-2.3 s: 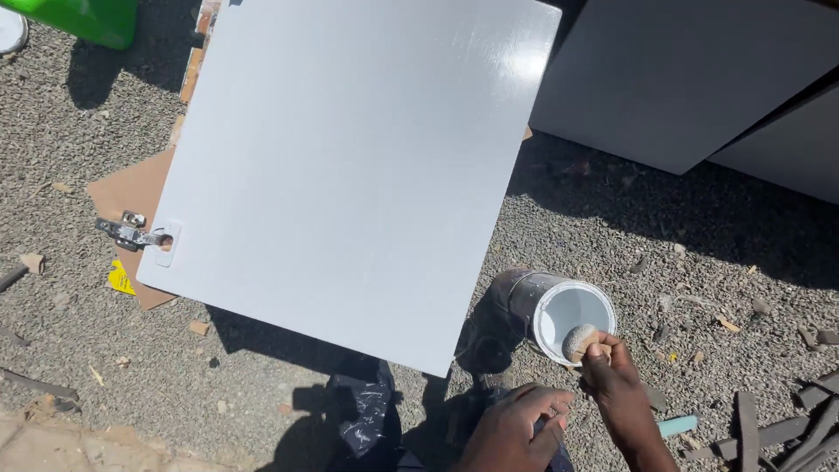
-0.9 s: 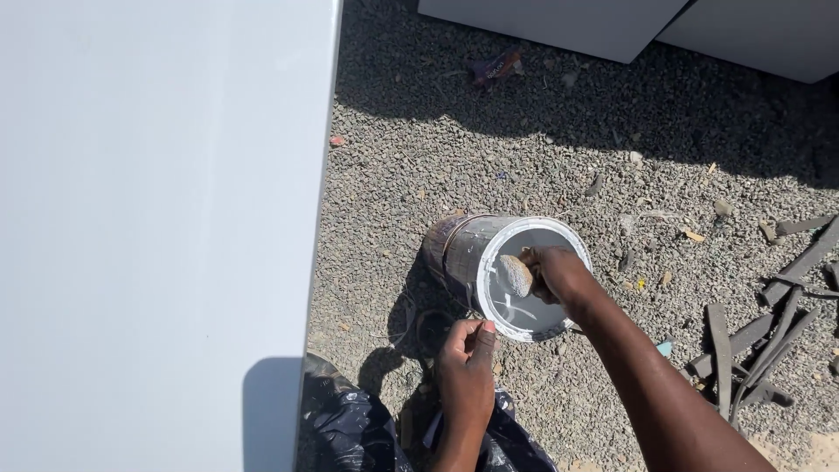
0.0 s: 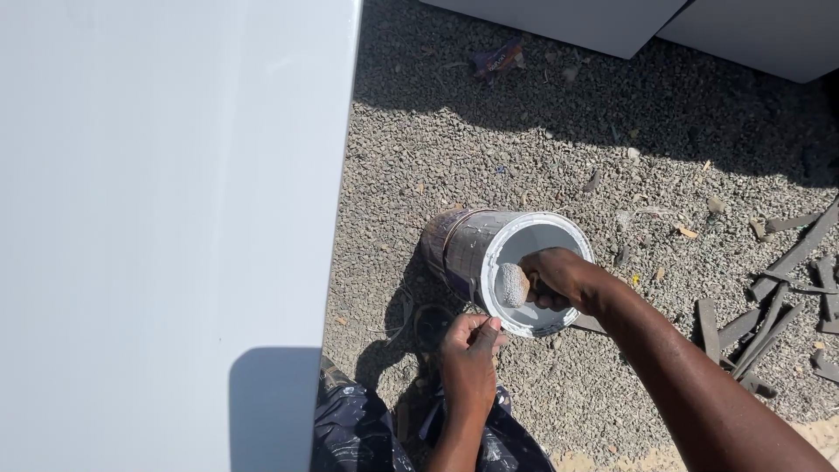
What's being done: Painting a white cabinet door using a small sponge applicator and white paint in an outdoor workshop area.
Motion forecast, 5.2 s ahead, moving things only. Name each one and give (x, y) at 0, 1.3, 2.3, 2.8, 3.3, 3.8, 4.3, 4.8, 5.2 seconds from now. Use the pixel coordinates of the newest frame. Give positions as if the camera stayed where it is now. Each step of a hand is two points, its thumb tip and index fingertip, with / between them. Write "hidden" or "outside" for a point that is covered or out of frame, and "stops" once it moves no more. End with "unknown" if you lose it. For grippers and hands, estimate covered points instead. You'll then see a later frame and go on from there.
small round sponge applicator: (514, 285) (527, 291) (400, 241) (220, 69) (257, 69) outside outside outside (226, 88)
left hand: (493, 319)/(495, 321) (450, 330)/(483, 320) outside outside/(249, 431) outside/(271, 399) outside/(256, 431) outside/(200, 439) outside/(187, 440) outside/(211, 418)
right hand: (531, 267)/(528, 278) (549, 291)/(538, 297) (424, 216)/(394, 178) (216, 114)/(228, 47) (257, 119)/(247, 95) outside outside outside (208, 98)/(206, 47)

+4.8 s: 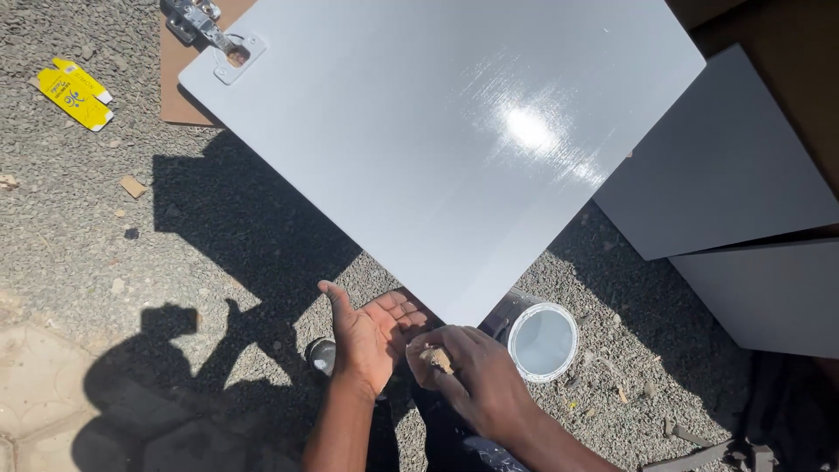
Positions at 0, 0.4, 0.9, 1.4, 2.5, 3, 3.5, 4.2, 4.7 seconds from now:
small round sponge applicator: (429, 359) (551, 194) outside (461, 247) (589, 360) (586, 351) (591, 365) (600, 355) (540, 343)
open can of white paint: (536, 338) (536, 338) (536, 338) (536, 338) (550, 338) (588, 342) (577, 354) (555, 338) (549, 336)
left hand: (318, 290)/(410, 292) (333, 293)/(397, 292) (329, 288)/(390, 294) (302, 286)/(383, 274) (527, 333)/(500, 320) (567, 332)/(530, 327) (555, 348)/(521, 339) (527, 335)/(507, 324) (510, 335)/(505, 325)
right hand: (439, 364)/(432, 339) (547, 194)/(552, 179) outside (460, 247)/(473, 244) (585, 371)/(584, 363) (581, 371)/(579, 358) (591, 379)/(585, 377) (601, 367)/(602, 360) (541, 341)/(540, 339)

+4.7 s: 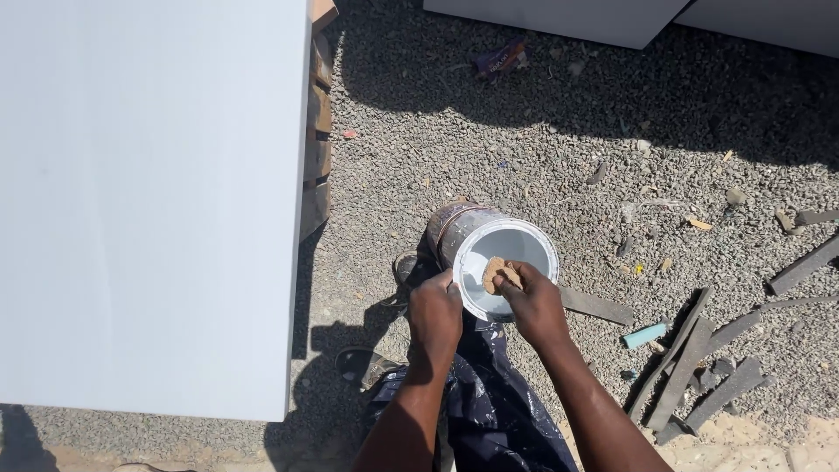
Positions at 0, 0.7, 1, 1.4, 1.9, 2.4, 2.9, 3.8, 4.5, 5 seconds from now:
small round sponge applicator: (498, 274) (493, 245) (493, 251) (487, 269) (479, 281) (490, 276) (501, 298) (494, 282) (499, 244) (491, 260)
right hand: (492, 277)/(502, 266) (494, 255)/(500, 259) (493, 254)/(494, 264) (505, 270)/(505, 270) (498, 284)/(490, 276) (497, 269)/(493, 273) (500, 284)/(497, 292) (517, 287)/(498, 275) (493, 255)/(495, 253) (504, 249)/(500, 261)

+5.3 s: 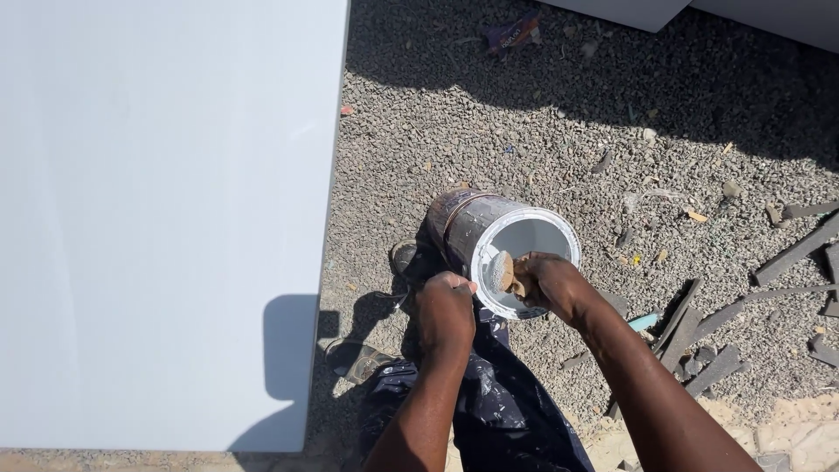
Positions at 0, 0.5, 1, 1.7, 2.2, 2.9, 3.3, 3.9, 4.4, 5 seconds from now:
small round sponge applicator: (502, 273) (501, 291) (504, 289) (521, 270) (477, 295) (38, 124) outside outside (204, 193) outside
left hand: (468, 286)/(464, 286) (467, 284)/(464, 285) (468, 282)/(465, 283) (478, 301)/(486, 300) outside/(422, 469) outside/(64, 407) outside/(114, 407) outside/(138, 413) outside/(86, 410) outside
right hand: (524, 272)/(516, 274) (511, 273)/(515, 282) (499, 263)/(512, 272) (526, 264)/(517, 265) (498, 290)/(465, 272) (39, 134)/(57, 110) (98, 40)/outside outside (184, 213)/(229, 170) outside

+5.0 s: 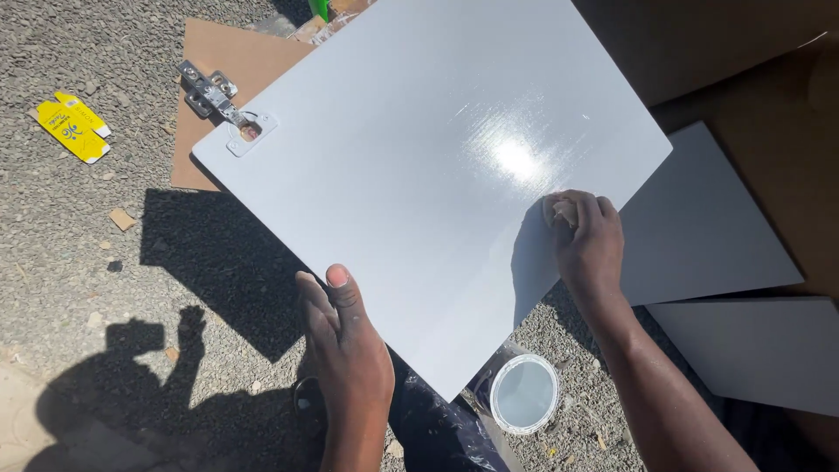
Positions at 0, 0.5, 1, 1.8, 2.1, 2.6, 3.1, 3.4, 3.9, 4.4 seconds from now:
small round sponge applicator: (560, 211) (608, 152) (426, 332) (590, 130) (372, 342) (502, 429) (522, 387) (507, 376) (506, 380) (502, 404)
left hand: (334, 273)/(299, 279) (390, 200)/(367, 189) (411, 266)/(393, 232) (417, 201)/(397, 199) (374, 272)/(369, 248) outside/(493, 444) outside/(512, 440) outside/(512, 425) outside/(505, 427) (517, 470)/(500, 427)
right hand: (565, 216)/(560, 200) (621, 147)/(619, 149) (412, 372)/(413, 355) (605, 121)/(605, 126) (373, 355)/(388, 345) (515, 432)/(510, 415) (521, 389)/(522, 382) (510, 380)/(509, 373) (512, 380)/(507, 379) (516, 399)/(513, 402)

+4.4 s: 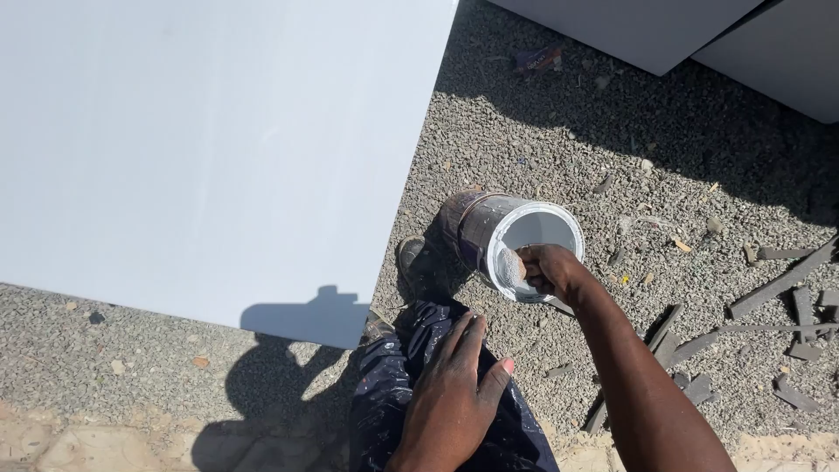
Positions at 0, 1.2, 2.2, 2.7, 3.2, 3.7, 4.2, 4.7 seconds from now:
small round sponge applicator: (513, 269) (448, 171) (225, 77) outside (185, 311) outside outside (178, 67)
left hand: (510, 362)/(482, 313) outside/(294, 408) outside outside outside outside outside outside
right hand: (528, 256)/(525, 261) (469, 139)/(443, 144) (239, 77)/(230, 55) outside (198, 316)/(196, 285) outside outside (182, 74)/(170, 47)

